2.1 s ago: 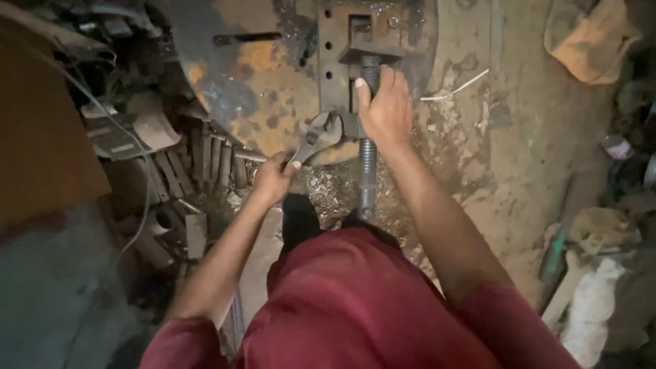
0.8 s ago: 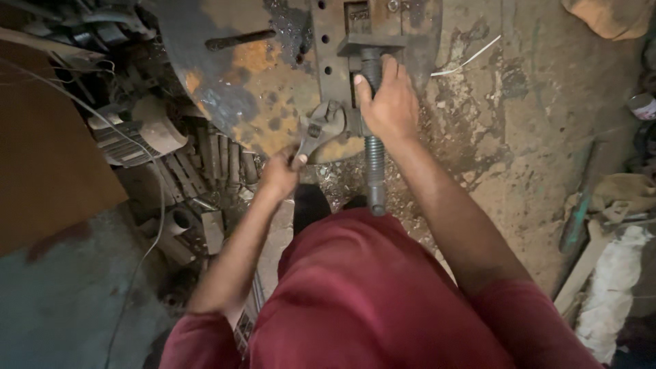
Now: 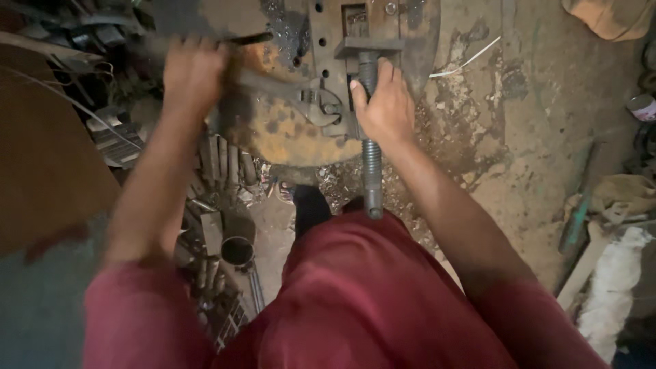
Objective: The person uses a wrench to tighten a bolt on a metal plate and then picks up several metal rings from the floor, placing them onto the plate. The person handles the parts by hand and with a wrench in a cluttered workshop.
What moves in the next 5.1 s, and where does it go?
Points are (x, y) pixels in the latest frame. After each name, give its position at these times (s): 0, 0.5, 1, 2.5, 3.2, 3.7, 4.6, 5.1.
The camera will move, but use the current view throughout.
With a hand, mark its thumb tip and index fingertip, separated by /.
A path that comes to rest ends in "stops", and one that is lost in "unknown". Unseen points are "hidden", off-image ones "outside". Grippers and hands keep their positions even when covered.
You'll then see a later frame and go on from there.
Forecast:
large adjustable wrench: (244, 78) (226, 58) (257, 159) (207, 65) (260, 159) (261, 149) (220, 145) (260, 151)
left hand: (220, 65)/(221, 54) (235, 67)/(251, 53) (258, 162)/(260, 145) (243, 89)/(257, 71) (278, 152)/(273, 142) (274, 146)/(273, 130) (240, 143)/(240, 125) (275, 150)/(274, 133)

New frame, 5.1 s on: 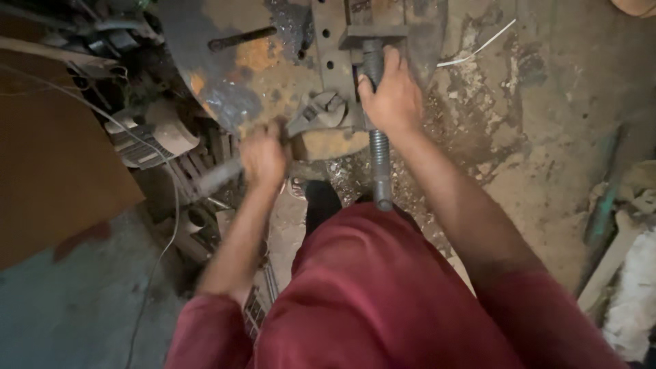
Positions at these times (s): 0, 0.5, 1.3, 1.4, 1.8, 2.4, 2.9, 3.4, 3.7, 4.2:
large adjustable wrench: (269, 147) (244, 133) (220, 151) (247, 167) (275, 179) (282, 157) (280, 167) (279, 160) stops
left hand: (284, 146)/(282, 128) (282, 133)/(274, 112) (243, 146)/(235, 132) (264, 165)/(253, 146) (296, 169)/(283, 163) (305, 148)/(294, 134) (303, 153)/(290, 138) (302, 149)/(292, 127) (303, 145)/(292, 122) (278, 162)/(288, 127)

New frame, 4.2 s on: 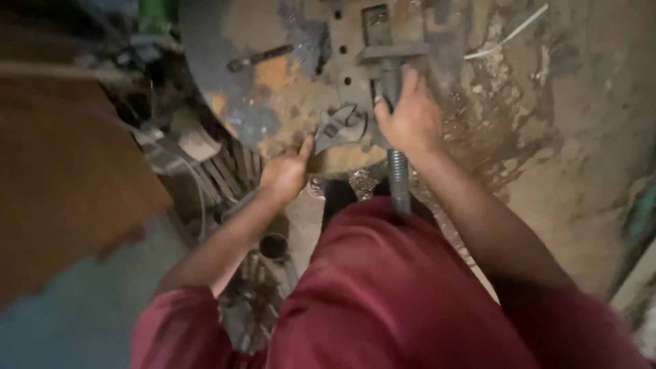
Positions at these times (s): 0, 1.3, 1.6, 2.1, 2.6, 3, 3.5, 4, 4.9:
large adjustable wrench: (297, 166) (254, 160) (302, 188) (333, 186) (330, 180) stops
left hand: (298, 169)/(308, 136) (297, 145)/(287, 129) (326, 159)/(318, 152) (342, 154)/(338, 156) (343, 129)/(347, 149) (343, 135)/(344, 150) (333, 226)/(323, 221) (311, 254)/(299, 245) (269, 241)/(282, 244)
right hand: (380, 99)/(408, 65) (374, 95)/(402, 63) (375, 96)/(404, 59) (378, 94)/(406, 56) (380, 92)/(409, 53) (377, 93)/(406, 56) (377, 94)/(405, 57) (377, 99)/(405, 65) (389, 90)/(419, 52)

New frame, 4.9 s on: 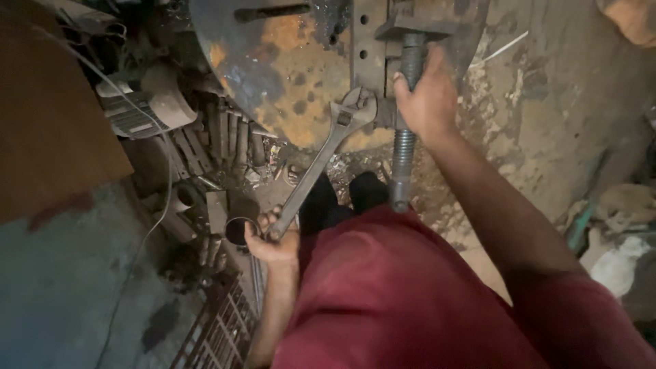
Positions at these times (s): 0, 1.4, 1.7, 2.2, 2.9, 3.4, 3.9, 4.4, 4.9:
large adjustable wrench: (318, 166) (277, 136) (275, 130) (269, 130) (286, 118) (280, 119) (241, 134) (326, 170) (442, 260)
left hand: (247, 221)/(263, 225) (168, 163)/(186, 175) (166, 149)/(182, 163) (147, 154)/(170, 166) (211, 105)/(216, 118) (193, 137)/(207, 121) (135, 163)/(165, 146) (328, 174)/(324, 175) (468, 226)/(439, 235)
right hand: (399, 75)/(435, 42) (398, 76)/(430, 52) (396, 76)/(427, 50) (394, 78)/(428, 53) (399, 69)/(432, 40) (406, 61)/(434, 37) (403, 67)/(438, 36) (394, 46)/(419, 30) (562, 205)/(535, 206)

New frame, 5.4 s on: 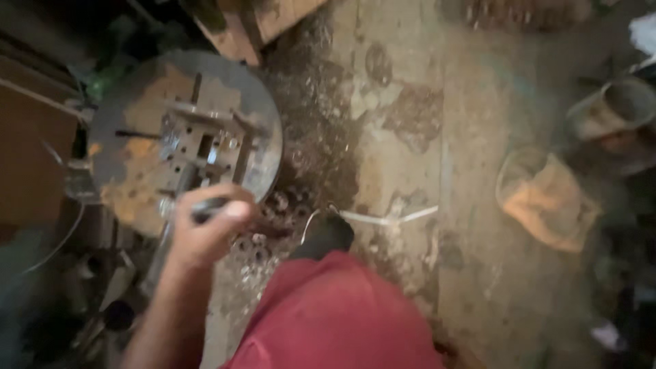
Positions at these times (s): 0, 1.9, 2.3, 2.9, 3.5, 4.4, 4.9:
large adjustable wrench: (205, 208) hidden (379, 194) (396, 331) (308, 347) hidden hidden
left hand: (242, 210)/(252, 216) (402, 160)/(401, 174) (390, 173)/(387, 185) (389, 317)/(386, 321) (305, 334)/(302, 343) (212, 248)/(210, 239) unknown
right hand: (444, 314)/(434, 315) (310, 32)/(313, 32) (341, 107)/(336, 109) (276, 183)/(264, 183) (147, 220)/(140, 213) (171, 202)/(179, 181) unknown

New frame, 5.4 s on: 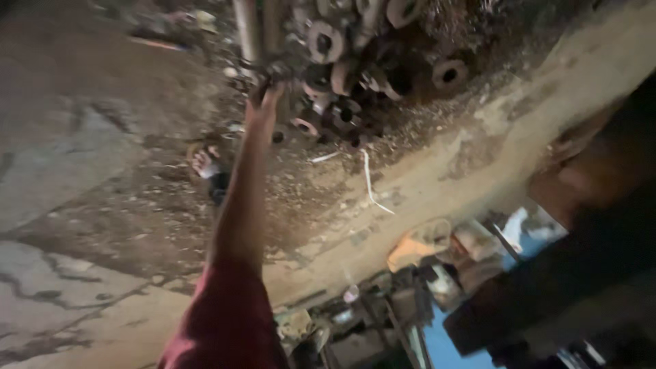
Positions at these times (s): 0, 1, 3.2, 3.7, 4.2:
thick metal ring: (266, 78) outside hidden hidden hidden
thick metal ring: hidden hidden hidden (285, 68) (268, 132)
left hand: (287, 75)/(277, 65) outside/(543, 270) (294, 74)/(283, 44) (300, 78)/(297, 63) (290, 133)/(259, 122)

